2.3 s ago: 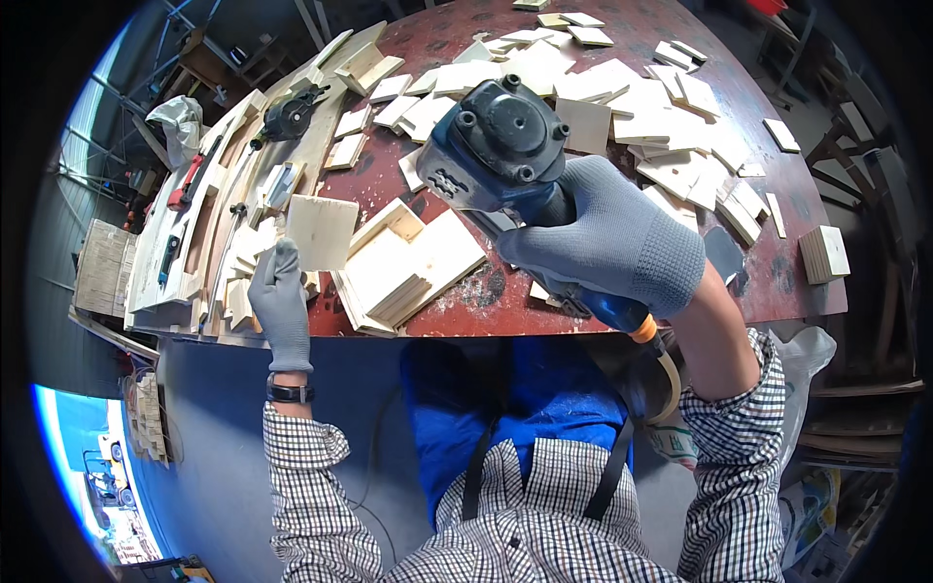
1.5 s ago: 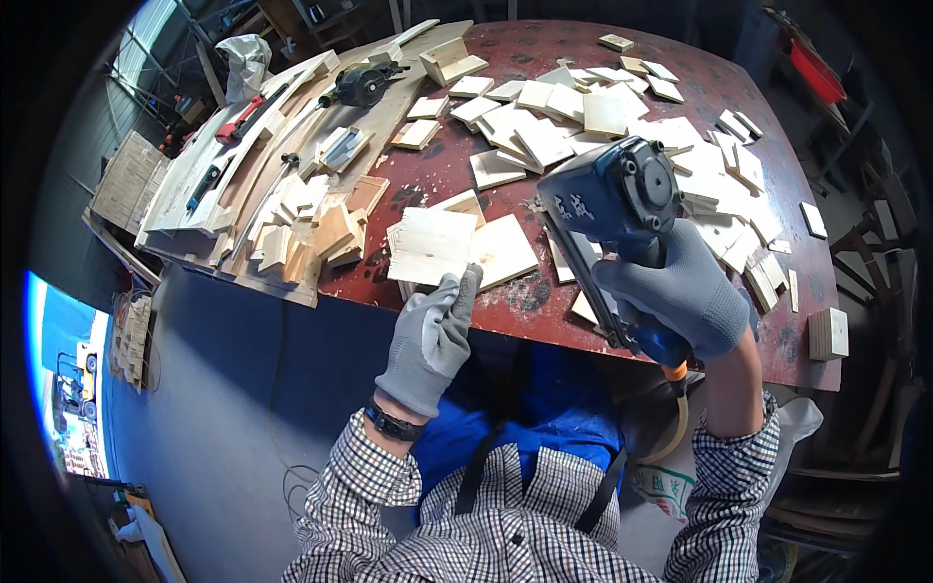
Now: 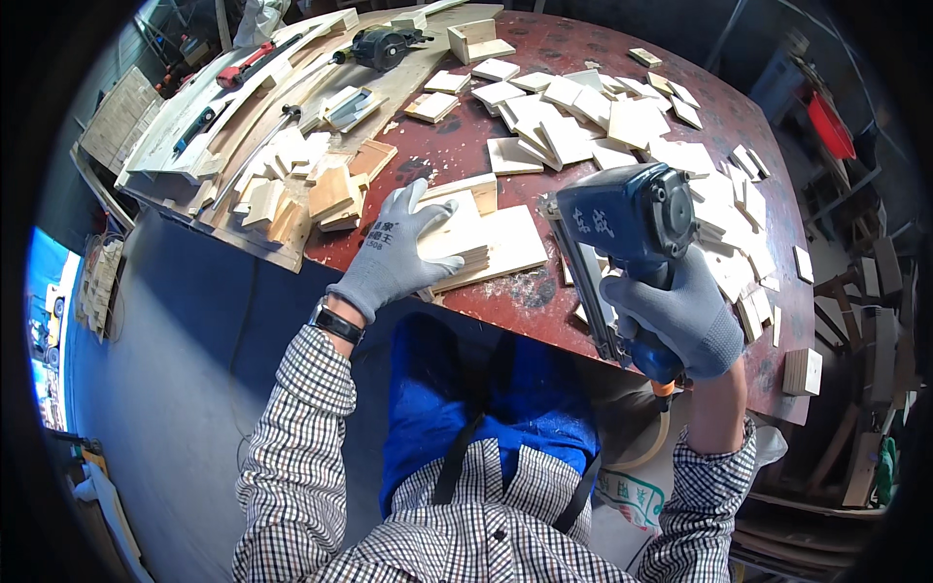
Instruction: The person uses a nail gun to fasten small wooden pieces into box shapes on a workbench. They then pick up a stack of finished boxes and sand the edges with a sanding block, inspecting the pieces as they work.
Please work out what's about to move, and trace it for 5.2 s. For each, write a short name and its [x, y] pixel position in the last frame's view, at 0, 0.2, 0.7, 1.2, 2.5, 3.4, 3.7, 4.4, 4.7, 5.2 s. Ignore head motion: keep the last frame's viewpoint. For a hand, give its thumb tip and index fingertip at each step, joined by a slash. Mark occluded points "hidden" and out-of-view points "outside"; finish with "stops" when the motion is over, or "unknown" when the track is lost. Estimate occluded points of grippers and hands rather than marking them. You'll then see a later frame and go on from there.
blue pneumatic nail gun: [630, 255] [621, 250] [598, 239] [606, 241] [614, 245] [574, 215] [563, 211] [515, 180] [501, 185] [495, 192]
left hand: [456, 264]/[449, 204] [453, 262]/[440, 200] [455, 268]/[426, 181] [452, 266]/[441, 195] [416, 224]/[424, 193] [462, 251]/[424, 193] [463, 249]/[428, 212] [461, 256]/[437, 215] [462, 252]/[424, 172] [463, 252]/[421, 172]
right hand: [610, 292]/[611, 261] [599, 284]/[602, 256] [580, 278]/[580, 256] [586, 280]/[589, 250] [595, 281]/[598, 258] [557, 251]/[559, 233] [544, 252]/[547, 233] [506, 216]/[522, 212] [491, 220]/[511, 216] [485, 224]/[497, 220]

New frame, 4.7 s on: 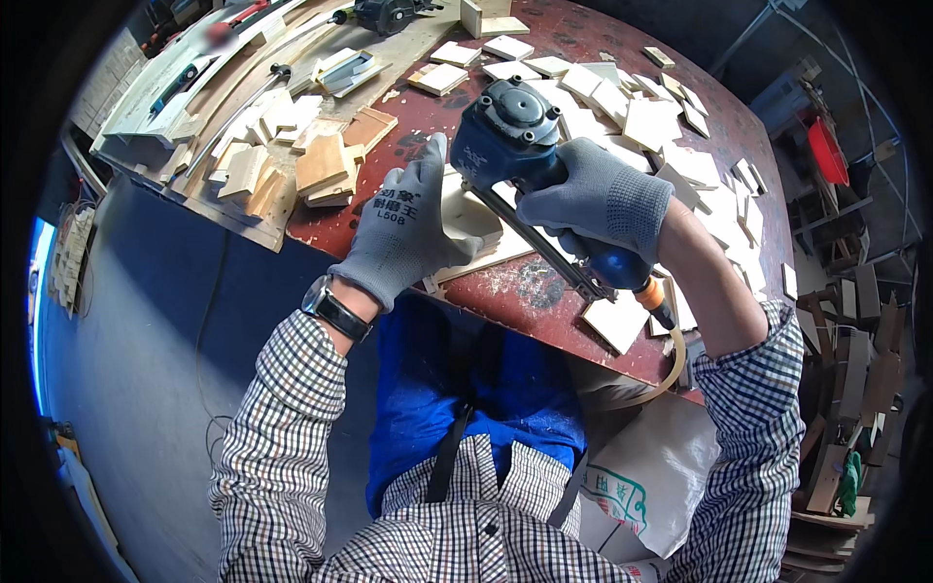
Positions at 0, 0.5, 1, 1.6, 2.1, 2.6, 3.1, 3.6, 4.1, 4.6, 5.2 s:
blue pneumatic nail gun: [534, 178] [551, 188] [553, 230] [539, 251] [807, 337] [753, 318] [756, 306] [756, 316] [755, 327] [753, 340] [753, 340]
single plywood square: [461, 208] [462, 210] [444, 216] [440, 216] [440, 216] [440, 216] [440, 216] [440, 216] [440, 216] hidden hidden
stacked block of plywood squares: [471, 230] [471, 230] [471, 230] [471, 230] [471, 230] [471, 230] [471, 230] [471, 230] [446, 223] [485, 201] [447, 355]
left hand: [468, 240]/[436, 149] [469, 240]/[431, 148] [444, 246]/[447, 152] [363, 220]/[354, 169] [284, 411]/[272, 391] [329, 411]/[319, 396] [338, 436]/[327, 428] [326, 447]/[320, 445] [372, 501]/[367, 504] [309, 415]/[302, 403] [434, 373]/[419, 297]
right hand: [521, 215]/[537, 211] [512, 218]/[519, 213] [509, 249]/[510, 241] [492, 274]/[498, 264] [750, 310]/[755, 292] [743, 326]/[767, 312] [732, 318]/[758, 301] [586, 212]/[589, 170] [488, 238]/[504, 178] [520, 209]/[517, 186] [483, 391]/[481, 294]

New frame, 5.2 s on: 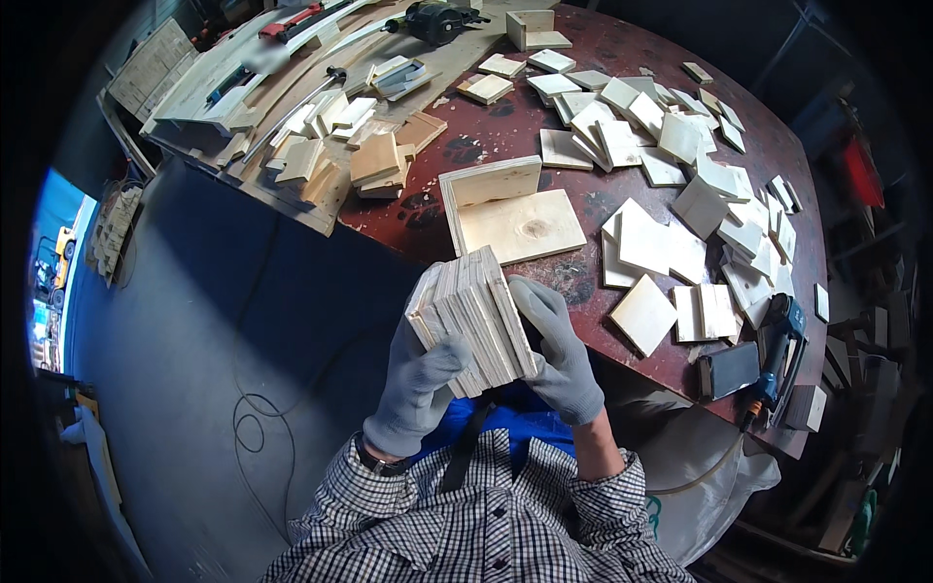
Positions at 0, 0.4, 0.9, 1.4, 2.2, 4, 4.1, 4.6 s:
stacked block of plywood squares: [469, 321] [465, 331] [469, 337] [464, 349] [463, 346] [472, 354] stops
left hand: [459, 346]/[455, 283] [470, 359]/[437, 287] [485, 379]/[432, 290] [455, 374]/[456, 316] [426, 357]/[450, 321] [472, 384]/[454, 313] [470, 385]/[453, 313] [472, 391]/[444, 310]
right hand: [505, 373]/[513, 285] [515, 361]/[516, 288] [513, 365]/[506, 296] [511, 362]/[505, 303] [501, 357]/[494, 307] [517, 366]/[506, 315] stops

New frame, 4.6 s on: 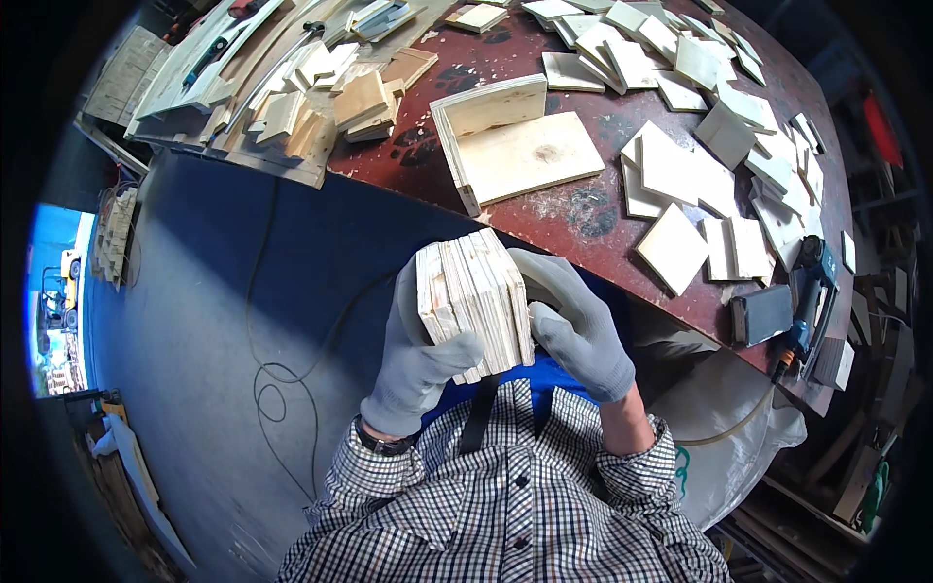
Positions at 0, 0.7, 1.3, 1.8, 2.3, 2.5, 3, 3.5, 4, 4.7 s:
stacked block of plywood squares: [474, 303] [475, 289] [514, 295] [534, 335] [534, 361] [517, 325] [425, 338] [431, 335] [471, 338] [403, 374]
left hand: [483, 344]/[447, 251] [508, 343]/[428, 252] [489, 303]/[469, 265] [462, 301]/[513, 297] [490, 318]/[525, 305] [460, 298]/[522, 297] [401, 321]/[462, 309] [411, 308]/[476, 300] [425, 302]/[498, 298] [369, 308]/[472, 306]
right hand: [529, 317]/[514, 255] [535, 323]/[515, 265] [508, 359]/[560, 249] [557, 402]/[555, 287] [559, 403]/[524, 329] [605, 362]/[604, 290] [776, 333]/[778, 321] [757, 286]/[791, 299] [749, 280]/[787, 288] [754, 287]/[788, 292]

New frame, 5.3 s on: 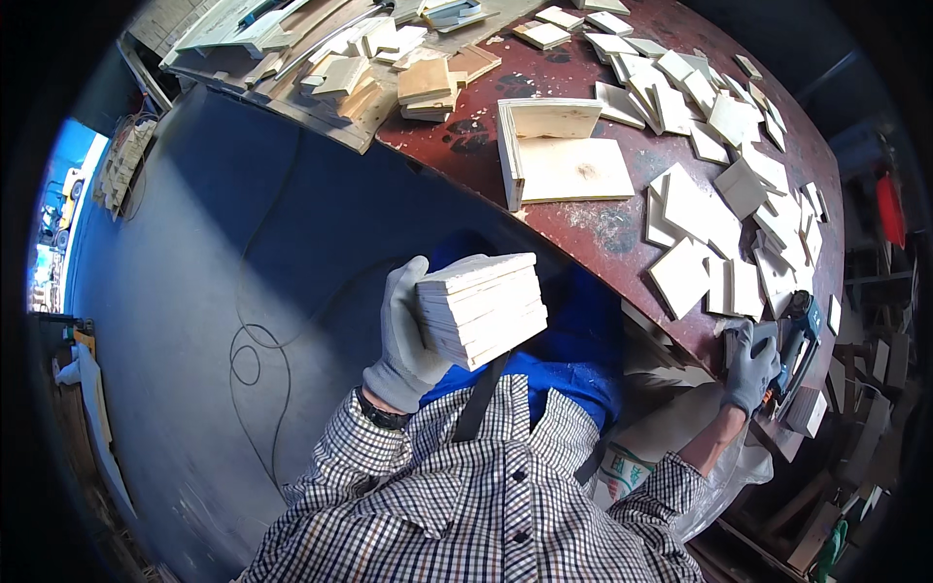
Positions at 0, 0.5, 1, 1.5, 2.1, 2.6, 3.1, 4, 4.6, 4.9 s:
stacked block of plywood squares: [481, 309] [500, 319] [509, 329] [502, 336] [500, 338] [499, 339] [501, 342] [507, 305] [495, 331] [481, 339]
left hand: [398, 260]/[475, 258] [435, 287]/[489, 246] [352, 263]/[476, 238] [342, 267]/[470, 239] [345, 274]/[457, 241] [343, 279]/[453, 244] [345, 280]/[456, 244] [476, 308]/[459, 260] [445, 306]/[455, 297] [420, 317]/[436, 306]
right hand: [744, 326]/[772, 338] [664, 350]/[639, 290] [536, 361]/[533, 289] [538, 348]/[540, 288] [536, 338]/[536, 285] [530, 344]/[538, 286] [533, 345]/[539, 287] [550, 282]/[519, 254] [523, 296]/[495, 275] [517, 305]/[487, 281]

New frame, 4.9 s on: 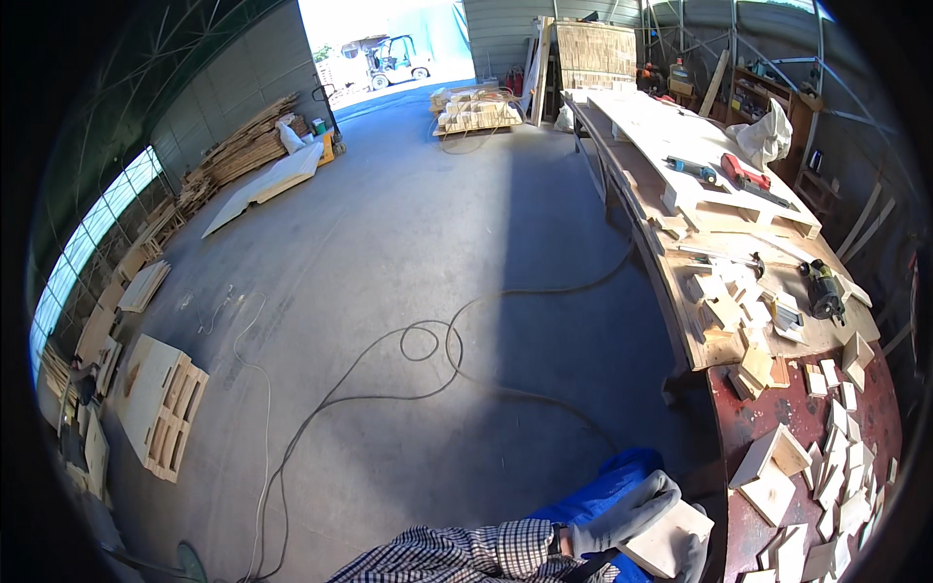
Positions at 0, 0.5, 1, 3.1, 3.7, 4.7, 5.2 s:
stacked block of plywood squares: [668, 538] [661, 539] [663, 545] [661, 513] [658, 512] [637, 502] [655, 493]
left hand: [670, 500]/[675, 502] [652, 499]/[664, 494] [671, 500]/[673, 495] [664, 509]/[669, 506] [654, 510]/[666, 506] [639, 497]/[645, 501] [653, 486]/[657, 487]
right hand: [700, 536]/[689, 511] [693, 537]/[684, 512] [693, 550]/[687, 524] outside outside unknown

